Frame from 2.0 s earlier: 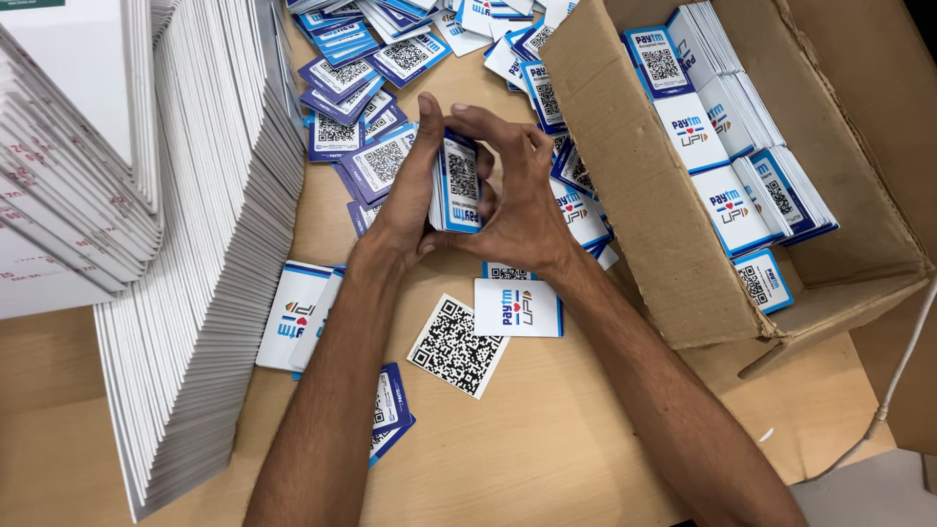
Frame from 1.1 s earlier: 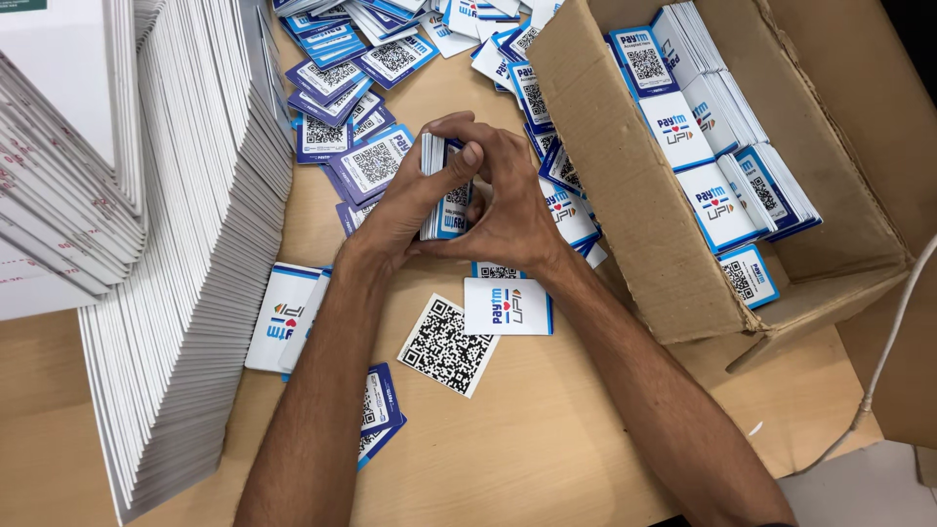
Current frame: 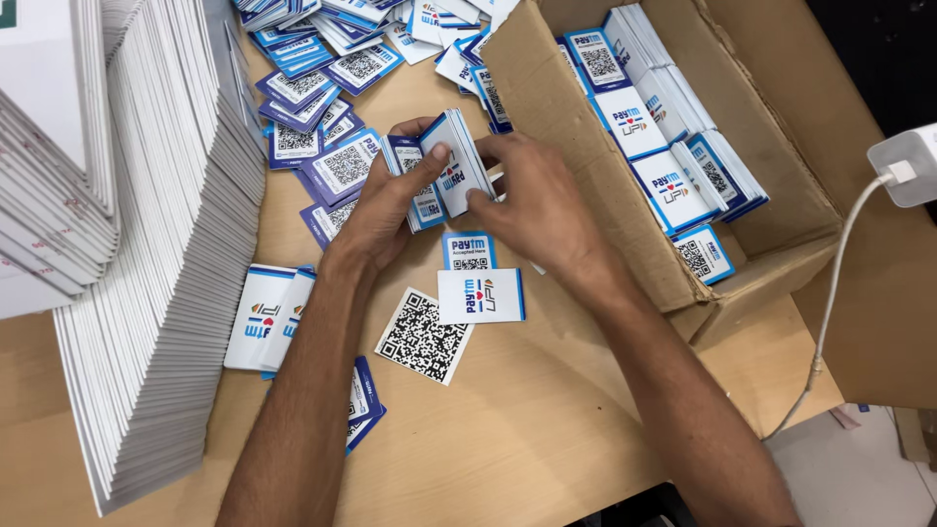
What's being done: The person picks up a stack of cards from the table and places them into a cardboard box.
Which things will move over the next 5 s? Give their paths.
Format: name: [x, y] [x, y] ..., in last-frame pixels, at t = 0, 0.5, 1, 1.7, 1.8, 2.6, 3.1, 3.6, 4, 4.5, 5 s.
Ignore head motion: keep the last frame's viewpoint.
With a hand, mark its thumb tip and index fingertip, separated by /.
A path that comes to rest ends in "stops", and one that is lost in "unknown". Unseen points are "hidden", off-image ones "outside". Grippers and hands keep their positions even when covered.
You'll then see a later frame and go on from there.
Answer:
small stack of white Paytm UPI cards: [457, 162] [670, 101] [738, 156] [713, 166] stops
left hand: [440, 146]/[439, 128] [438, 154]/[441, 123] [442, 158]/[445, 126] stops
right hand: [466, 195]/[476, 151] [670, 130]/[702, 81] [751, 164]/[782, 139] [727, 181]/[745, 141] [725, 179]/[745, 139] [703, 177]/[740, 156] [704, 188]/[734, 163] [704, 182]/[749, 151] [719, 181]/[742, 160] [720, 174]/[731, 161] [720, 171]/[727, 157]

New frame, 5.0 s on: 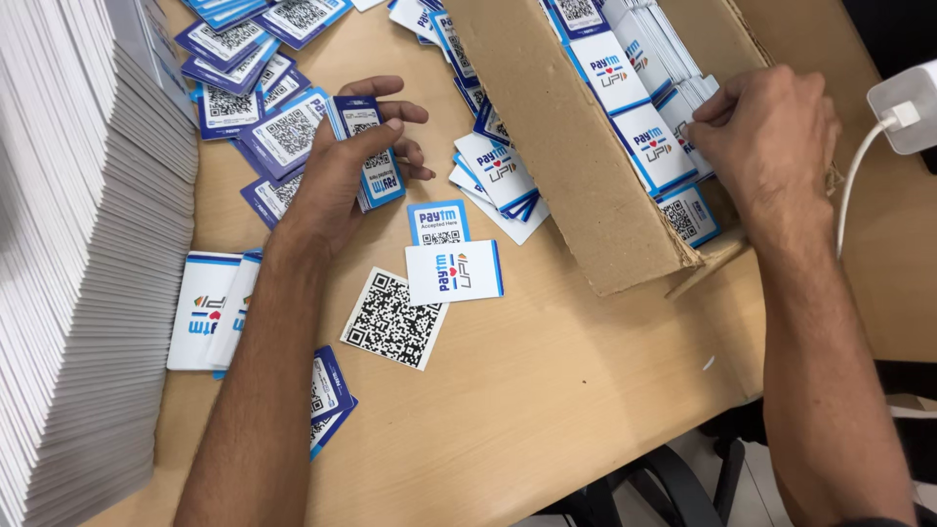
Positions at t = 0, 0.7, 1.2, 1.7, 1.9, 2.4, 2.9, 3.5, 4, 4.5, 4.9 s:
stack of blue QR cards: [369, 151] [367, 152] [369, 143] [444, 238] [457, 286] [452, 360] [471, 373] [464, 290] [348, 164] [355, 159] [387, 158]
small stack of white Paytm UPI cards: [693, 123] [688, 122] [718, 164] [773, 237] stops
left hand: [398, 126]/[399, 85] [397, 127]/[397, 84] [403, 100]/[403, 70] [427, 162]/[501, 161] [441, 218]/[515, 189] [442, 332]/[516, 253] [469, 351]/[527, 279] [472, 219]/[515, 198] [356, 107]/[339, 70] [359, 108]/[356, 66] [401, 129]/[403, 87]
right hand: [698, 127]/[706, 111] [696, 128]/[701, 113] [640, 117]/[652, 102] [458, 329]/[474, 156] [463, 348]/[465, 192] [468, 408]/[452, 281] [482, 429]/[462, 304] [470, 359]/[463, 235] [450, 203]/[448, 137] [347, 27]/outside [333, 2]/outside

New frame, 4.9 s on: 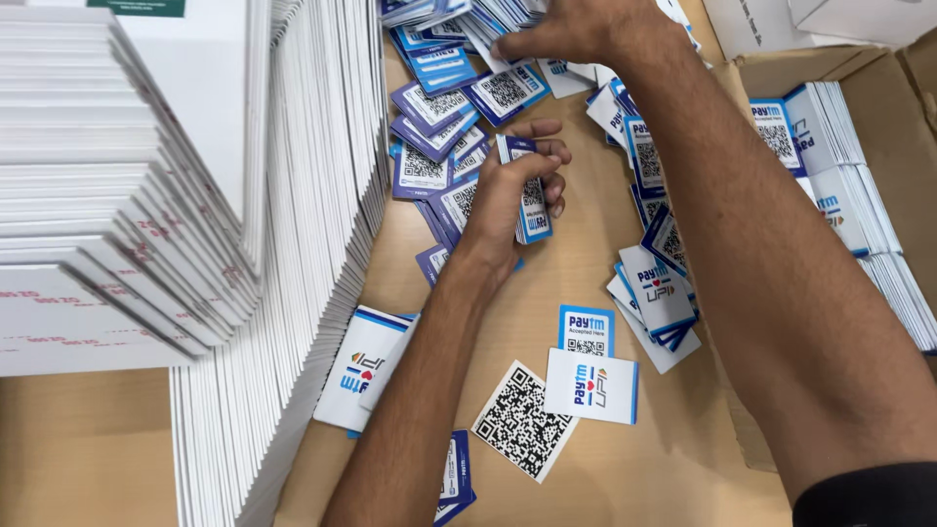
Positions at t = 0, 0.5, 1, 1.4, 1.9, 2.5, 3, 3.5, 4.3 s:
stack of blue QR cards: [527, 187] [497, 161] [492, 174] [492, 171] [508, 158] [531, 193] [521, 197] [536, 193] [532, 187]
loose bunch of Paytm cards: [495, 21] [477, 77] [526, 99] [544, 85] [518, 139] hidden hidden hidden hidden
left hand: [550, 164]/[554, 131] [499, 108]/[531, 100] [497, 117]/[517, 131] [490, 108]/[521, 120] [507, 123]/[531, 124] [528, 153]/[549, 157] [532, 154]/[556, 147] [552, 171]/[559, 148] [554, 165]/[557, 141]
right hand: [504, 58]/[536, 12] [516, 93]/[510, 46] [556, 101]/[574, 82] [556, 96]/[577, 82] [504, 198]/[531, 148] [532, 249]/[530, 122] [517, 260]/[519, 128] [520, 265]/[526, 137] [523, 262]/[535, 125]

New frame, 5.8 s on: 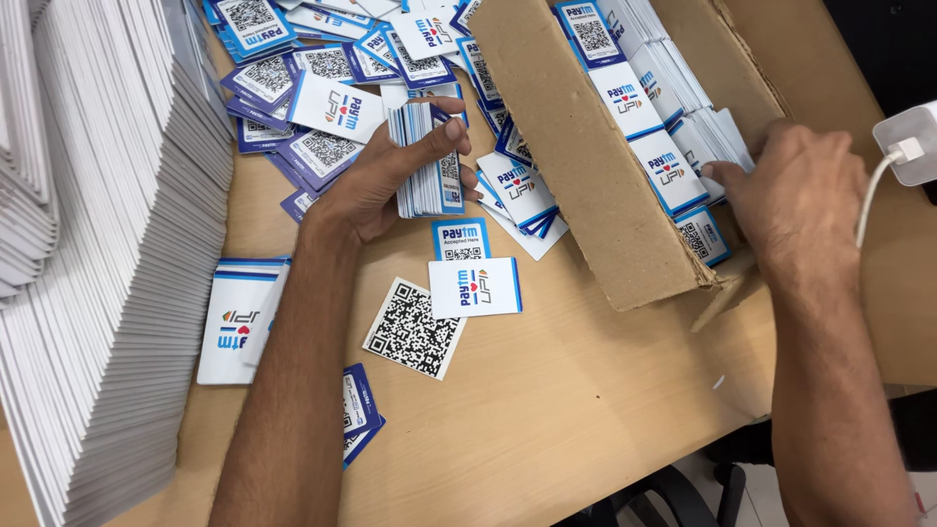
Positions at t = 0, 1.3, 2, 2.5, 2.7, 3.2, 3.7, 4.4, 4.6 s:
stack of blue QR cards: [426, 160] [428, 166] [430, 162] [431, 169] stops
Paytm UPI QR card: hidden hidden hidden [463, 165] [462, 161] [485, 154] [471, 168] [711, 115] [716, 141]
left hand: [456, 125]/[456, 108] [465, 135]/[460, 112] [454, 134]/[461, 103] [463, 146]/[460, 105] [468, 146]/[467, 106] [466, 146]/[465, 108] [470, 159]/[470, 111] [467, 151]/[461, 105] [470, 150]/[463, 105]
right hand: [709, 171]/[761, 165] [709, 153]/[730, 141] [432, 207]/[463, 151] [471, 193]/[477, 156] [472, 194]/[476, 157] [507, 181]/[508, 145] [484, 189]/[483, 153] [750, 120]/[763, 90] [757, 139]/[762, 117]

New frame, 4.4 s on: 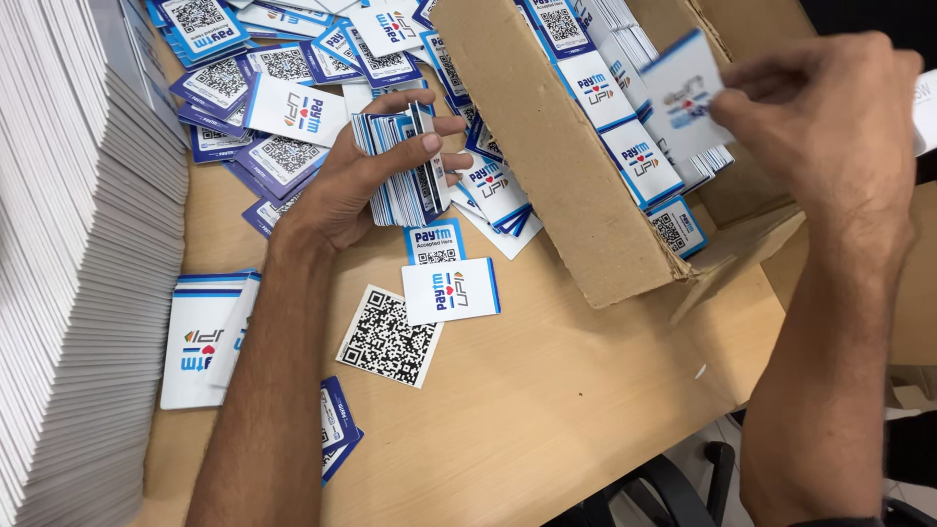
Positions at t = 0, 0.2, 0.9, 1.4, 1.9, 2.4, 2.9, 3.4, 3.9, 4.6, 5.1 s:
Paytm UPI QR card: [685, 97] [691, 124] [671, 138] [668, 135] [671, 129] [674, 146] hidden hidden hidden hidden hidden
right hand: [724, 101]/[737, 69] [732, 120]/[737, 97] [698, 148]/[702, 135] [700, 146]/[693, 145] [686, 149]/[700, 136] [691, 142]/[722, 128] [742, 163]/[751, 137] [727, 182]/[737, 160] [719, 183]/[741, 152] [725, 130]/[735, 121] [664, 92]/[663, 86]

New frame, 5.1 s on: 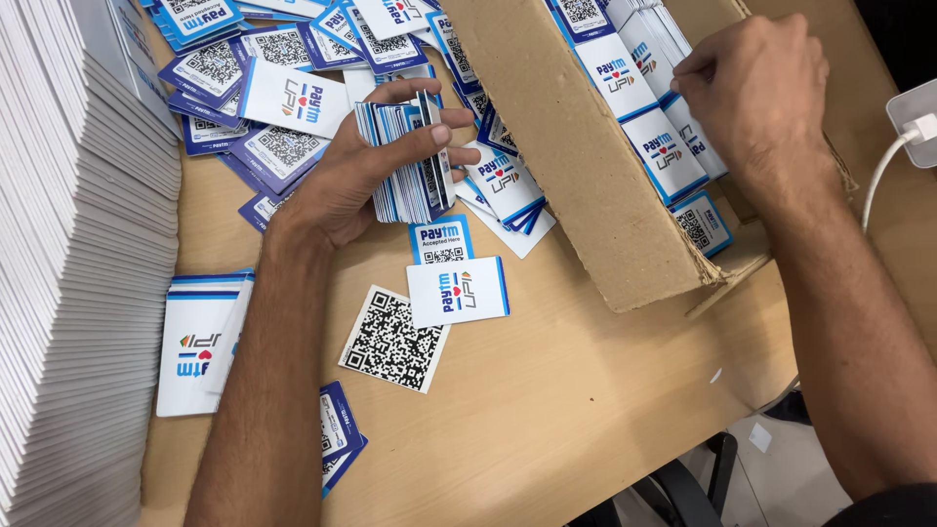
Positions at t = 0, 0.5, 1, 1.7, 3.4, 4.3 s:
left hand: [445, 136]/[431, 82] [444, 136]/[428, 82] [444, 137]/[430, 82] [444, 136]/[429, 80] [432, 126]/[423, 79] [414, 117]/[424, 77]
right hand: [693, 77]/[692, 71] [694, 104]/[691, 76] [696, 109]/[703, 77] [697, 99]/[703, 89] outside [465, 209]/[405, 73]

